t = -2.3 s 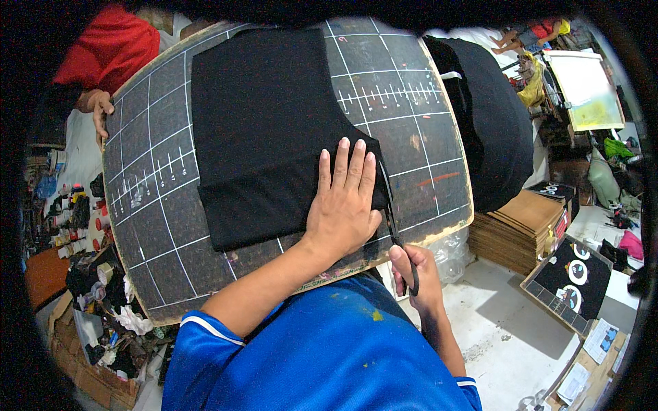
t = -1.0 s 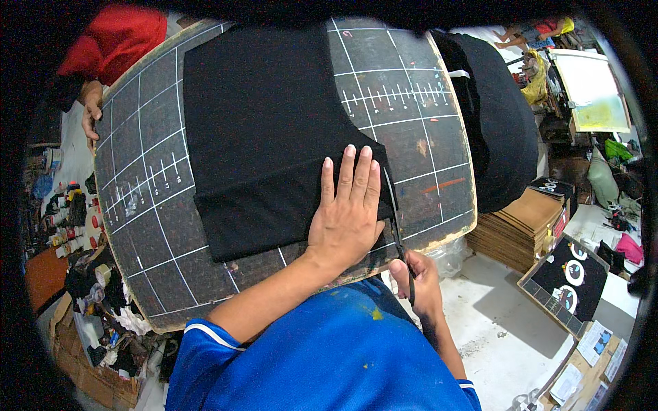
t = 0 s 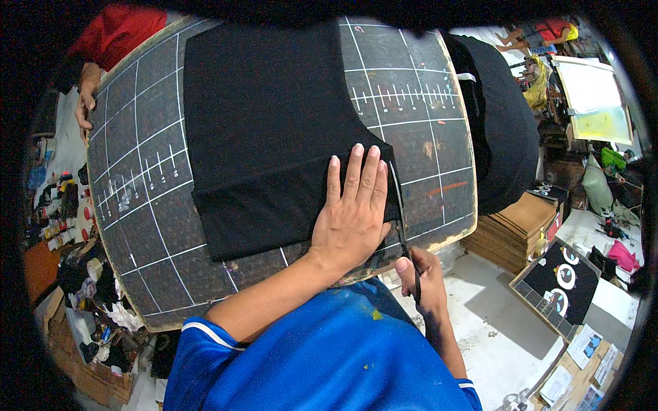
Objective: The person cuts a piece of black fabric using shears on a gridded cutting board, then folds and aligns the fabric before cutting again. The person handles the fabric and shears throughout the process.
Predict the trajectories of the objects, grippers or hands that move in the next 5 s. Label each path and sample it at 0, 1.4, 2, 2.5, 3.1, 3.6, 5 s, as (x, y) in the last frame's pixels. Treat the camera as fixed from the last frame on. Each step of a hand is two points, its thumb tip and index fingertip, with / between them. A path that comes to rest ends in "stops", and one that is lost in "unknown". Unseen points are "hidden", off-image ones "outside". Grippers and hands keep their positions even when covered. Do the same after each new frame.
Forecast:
black-handled shears: (404, 234) (403, 232) (404, 232) (404, 225) (404, 223) (404, 224) (404, 216)
right hand: (394, 257)/(397, 272) (393, 252)/(399, 271) (390, 252)/(399, 271) (391, 247)/(399, 263) (391, 244)/(402, 262) (392, 245)/(401, 266) (390, 232)/(395, 252)

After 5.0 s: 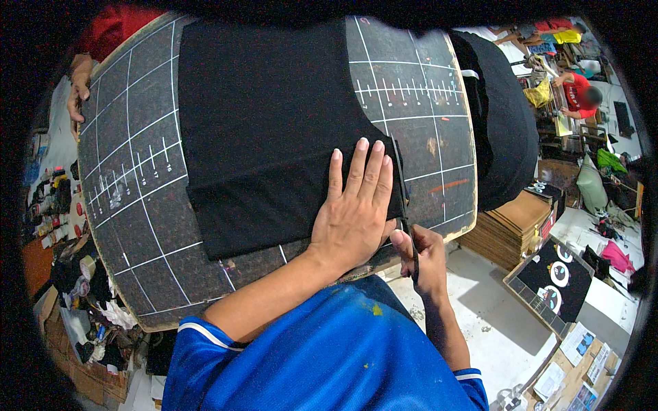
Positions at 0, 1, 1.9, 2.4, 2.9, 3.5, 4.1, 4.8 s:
black-handled shears: (405, 213) (407, 210) (407, 210) (407, 206) (408, 206) (408, 200) stops
right hand: (391, 229)/(395, 249) (395, 227)/(402, 251) (397, 229)/(403, 253) (392, 229)/(394, 241) (396, 224)/(403, 248) (396, 224)/(398, 235) (397, 222)/(400, 245) (396, 218)/(399, 239)

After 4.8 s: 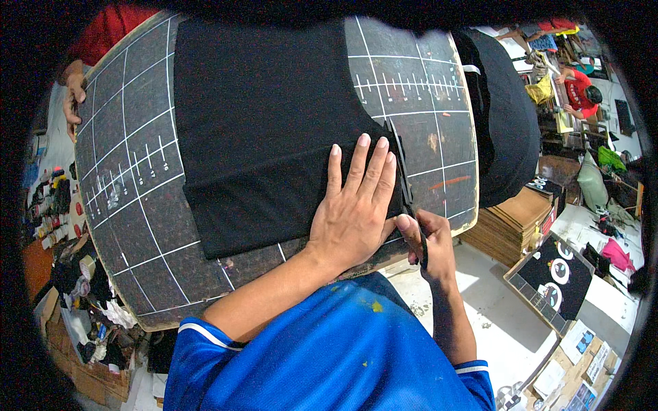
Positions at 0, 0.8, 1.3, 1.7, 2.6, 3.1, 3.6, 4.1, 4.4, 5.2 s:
black fabric piece: (269, 136) (269, 136) (269, 136) (269, 136) (269, 136) (269, 136) (269, 136) (269, 136) (269, 136) (272, 112)
black-handled shears: (408, 196) (407, 191) (407, 189) (406, 188) (503, 215) (456, 203) hidden hidden hidden hidden
black fabric scrap strip: hidden hidden hidden (400, 171) (400, 171) (400, 160) (325, 223) hidden hidden hidden
left hand: (399, 219)/(387, 156) (395, 217)/(390, 156) (395, 218)/(390, 157) (393, 216)/(390, 156) (380, 213)/(394, 162) (395, 189)/(395, 177) (298, 209)/(292, 196) (78, 316)/(76, 310) (91, 307)/(86, 311) (258, 237)/(238, 198)
right hand: (396, 215)/(400, 236) (396, 211)/(401, 233) (393, 213)/(399, 230) (392, 208)/(399, 232) (488, 226)/(488, 243) (450, 213)/(450, 211) (425, 172)/(431, 160) (451, 174)/(453, 166) (506, 177)/(504, 174) outside

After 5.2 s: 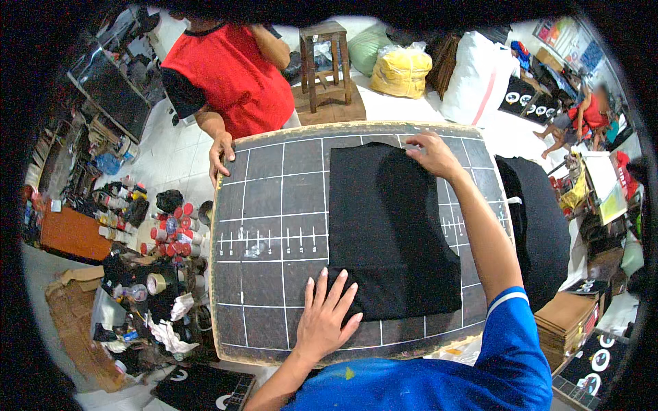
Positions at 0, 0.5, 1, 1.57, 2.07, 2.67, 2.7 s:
black fabric piece: (389, 234) (388, 260) (389, 290) (391, 328) (432, 352) outside (408, 392)
left hand: (360, 317)/(354, 286) (355, 283)/(357, 268) (350, 267)/(369, 270) (368, 329)/(368, 344) (351, 345)/(358, 354) unknown
right hand: (411, 151)/(410, 144) (368, 217)/(373, 209) (379, 284)/(382, 272) (396, 326)/(400, 322) (500, 289)/(494, 285) unknown

